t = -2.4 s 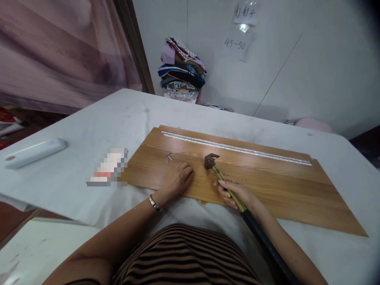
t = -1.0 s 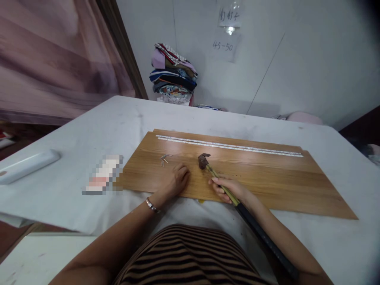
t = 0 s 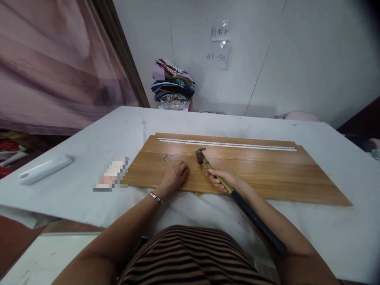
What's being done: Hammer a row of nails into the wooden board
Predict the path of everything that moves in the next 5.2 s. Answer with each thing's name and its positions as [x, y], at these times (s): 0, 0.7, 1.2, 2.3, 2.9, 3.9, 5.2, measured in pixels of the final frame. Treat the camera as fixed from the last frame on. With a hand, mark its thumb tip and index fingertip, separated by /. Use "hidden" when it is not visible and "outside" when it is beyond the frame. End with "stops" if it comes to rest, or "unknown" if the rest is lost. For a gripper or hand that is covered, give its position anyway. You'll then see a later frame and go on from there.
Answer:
claw hammer with yellow and black handle: [232, 192] [230, 193] [229, 193] [166, 178] [166, 192] stops
left hand: [187, 169]/[188, 173] [187, 168]/[187, 173] [188, 169]/[188, 173] [176, 138]/[181, 153] [189, 158]/[192, 170] [190, 159]/[193, 170] [193, 159]/[194, 171]
right hand: [205, 170]/[208, 176] [204, 171]/[207, 177] [205, 171]/[207, 176] [242, 156]/[239, 154] [264, 162]/[266, 163] [252, 159]/[252, 160] [252, 159]/[252, 160]

